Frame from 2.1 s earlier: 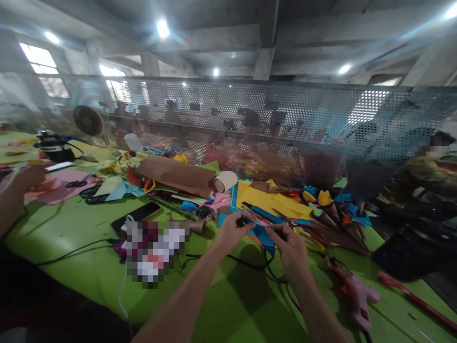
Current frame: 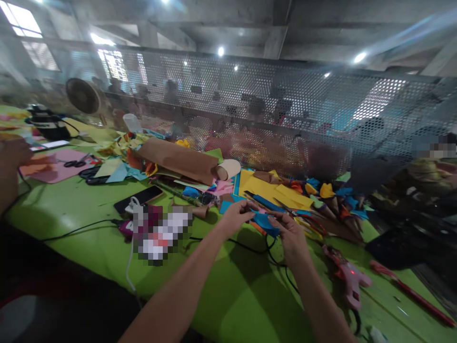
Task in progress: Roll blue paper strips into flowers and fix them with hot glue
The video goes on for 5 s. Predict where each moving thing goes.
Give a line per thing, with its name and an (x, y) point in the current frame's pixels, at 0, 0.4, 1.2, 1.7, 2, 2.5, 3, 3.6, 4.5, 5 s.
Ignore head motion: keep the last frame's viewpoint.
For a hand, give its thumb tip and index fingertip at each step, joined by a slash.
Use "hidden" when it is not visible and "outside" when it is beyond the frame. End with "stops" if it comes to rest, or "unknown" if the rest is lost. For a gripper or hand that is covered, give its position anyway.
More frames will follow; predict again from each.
blue paper strip: (264, 222) (266, 213) (273, 218) (272, 222) (272, 223) (272, 223) (272, 223) (270, 213) (258, 214) (266, 222)
left hand: (257, 215)/(256, 212) (256, 216)/(257, 214) (269, 223)/(268, 223) (269, 223)/(268, 223) (269, 225)/(269, 223) (268, 224)/(267, 224) (267, 224)/(267, 224) (268, 219)/(265, 217) (257, 209)/(254, 211) (260, 212)/(258, 211)
right hand: (269, 216)/(267, 214) (265, 221)/(269, 216) (275, 215)/(276, 217) (277, 214)/(277, 216) (277, 214)/(276, 217) (277, 214)/(276, 216) (278, 213)/(275, 214) (275, 214)/(276, 218) (271, 222)/(267, 217) (272, 215)/(272, 218)

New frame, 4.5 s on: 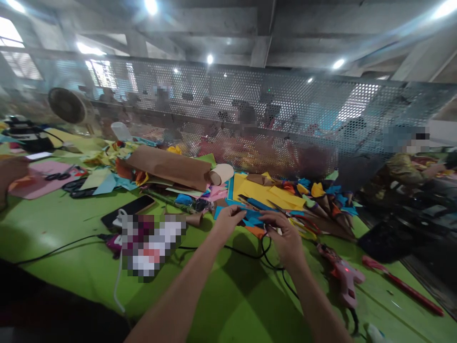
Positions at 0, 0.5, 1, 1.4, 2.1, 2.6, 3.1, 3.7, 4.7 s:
blue paper strip: (252, 218) (260, 225) (260, 226) (259, 228) (258, 228) (255, 222) (250, 221) (253, 217) (247, 221)
left hand: (251, 212)/(248, 215) (254, 215)/(252, 214) (251, 214)/(250, 216) (249, 215)/(249, 217) (253, 216)/(252, 221) (250, 216)/(248, 217) (248, 217)/(248, 216) (252, 218)/(250, 224) (257, 221)/(258, 226)
right hand: (265, 225)/(261, 220) (265, 218)/(266, 221) (266, 219)/(267, 221) (265, 219)/(266, 221) (261, 220)/(262, 223) (263, 220)/(260, 215) (256, 228)/(257, 218) (267, 217)/(269, 220) (259, 224)/(262, 229)

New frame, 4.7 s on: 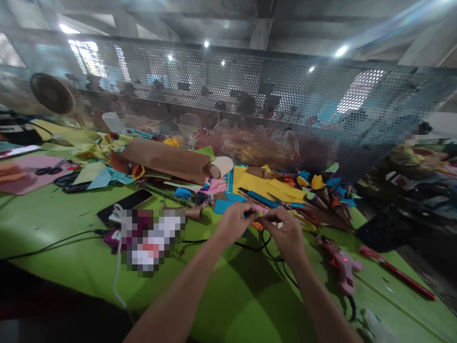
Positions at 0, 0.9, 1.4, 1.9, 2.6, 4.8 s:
blue paper strip: (248, 214) (243, 224) (242, 227) (243, 214) (236, 217) (224, 228)
beige paper roll: (221, 167) (221, 167) (221, 167) (221, 167) (221, 167) (247, 204)
left hand: (259, 214)/(259, 219) (260, 205)/(256, 212) (261, 210)/(262, 209) (254, 212)/(262, 212) (237, 192)/(238, 205) (228, 192)/(244, 192)
right hand: (260, 217)/(264, 222) (277, 209)/(265, 212) (277, 208)/(260, 202) (269, 212)/(258, 202) (262, 214)/(260, 208) (261, 184)/(252, 186)

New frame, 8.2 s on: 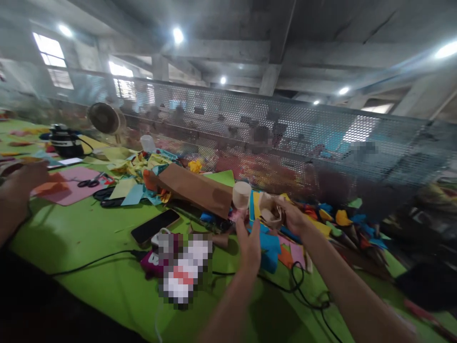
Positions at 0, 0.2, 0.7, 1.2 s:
crumpled beige paper piece: (269, 210) (279, 232) (276, 239) (278, 233)
left hand: (261, 219)/(248, 211) (278, 225)/(269, 216) (264, 221)/(258, 216) (270, 223)/(258, 209)
right hand: (271, 198)/(267, 204) (284, 216)/(273, 213) (294, 241)/(299, 220) (301, 254)/(291, 246)

